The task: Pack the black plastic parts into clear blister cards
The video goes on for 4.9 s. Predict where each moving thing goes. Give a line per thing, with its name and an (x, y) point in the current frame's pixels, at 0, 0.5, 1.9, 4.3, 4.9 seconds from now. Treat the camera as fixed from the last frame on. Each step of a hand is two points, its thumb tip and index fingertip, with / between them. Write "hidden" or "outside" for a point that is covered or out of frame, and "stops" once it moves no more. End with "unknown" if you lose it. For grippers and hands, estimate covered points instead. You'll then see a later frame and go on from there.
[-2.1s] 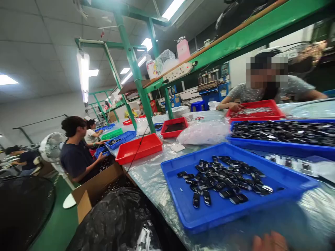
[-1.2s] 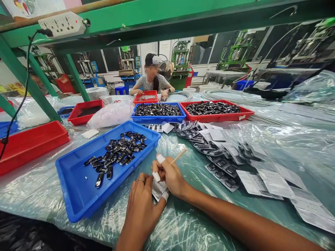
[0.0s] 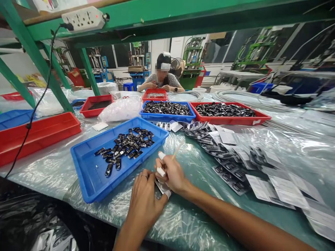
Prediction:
thin wooden stick: (175, 154) hidden (196, 154) hidden hidden
clear blister card with white backing: (163, 187) (160, 174) (106, 146) hidden hidden
left hand: (162, 191)/(159, 179) (154, 179)/(147, 163) (105, 142)/(110, 139) unknown
right hand: (157, 156)/(162, 176) (178, 146)/(181, 141) (112, 154)/(108, 138) unknown

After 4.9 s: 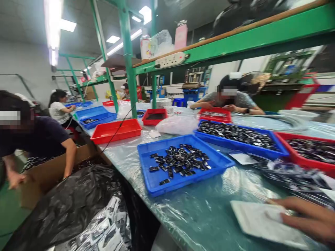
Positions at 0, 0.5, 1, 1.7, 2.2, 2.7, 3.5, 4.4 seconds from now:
thin wooden stick: hidden (305, 197) (296, 186) (301, 189) (280, 194) (272, 184) hidden (289, 202)
clear blister card with white backing: hidden (260, 231) (252, 229) (245, 227) (244, 227) (229, 218) (230, 200) (182, 152)

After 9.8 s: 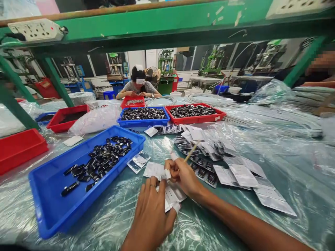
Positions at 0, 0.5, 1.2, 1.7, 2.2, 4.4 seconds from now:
thin wooden stick: (189, 154) (194, 154) (200, 153) (180, 153) (193, 163) hidden
clear blister card with white backing: (172, 195) (171, 195) (171, 195) (168, 198) (169, 196) (70, 168)

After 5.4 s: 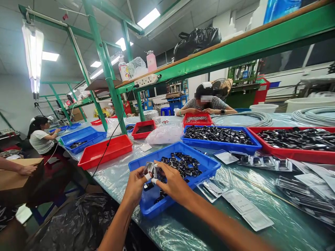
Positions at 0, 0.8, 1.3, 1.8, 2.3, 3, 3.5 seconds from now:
clear blister card with white backing: (152, 172) (160, 170) (159, 173) (159, 169) (157, 169) (152, 165) (151, 165)
left hand: (154, 172)/(155, 169) (158, 172)/(160, 169) (156, 176)/(160, 172) (149, 174)/(158, 169) (155, 170)/(158, 165) (157, 167)/(156, 163) (155, 168)/(154, 161)
right hand: (156, 181)/(151, 165) (164, 176)/(160, 167) (164, 180)/(160, 168) (167, 171)/(157, 163) (167, 165)/(160, 163) (160, 175)/(156, 165) (159, 172)/(154, 160)

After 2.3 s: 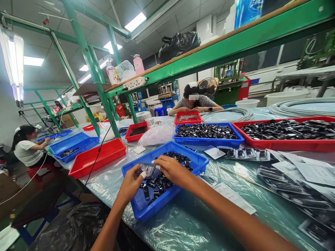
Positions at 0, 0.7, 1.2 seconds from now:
clear blister card with white backing: (149, 171) (143, 167) (143, 167)
right hand: (159, 166)/(152, 164) (152, 176)/(147, 166) (150, 174)/(145, 162)

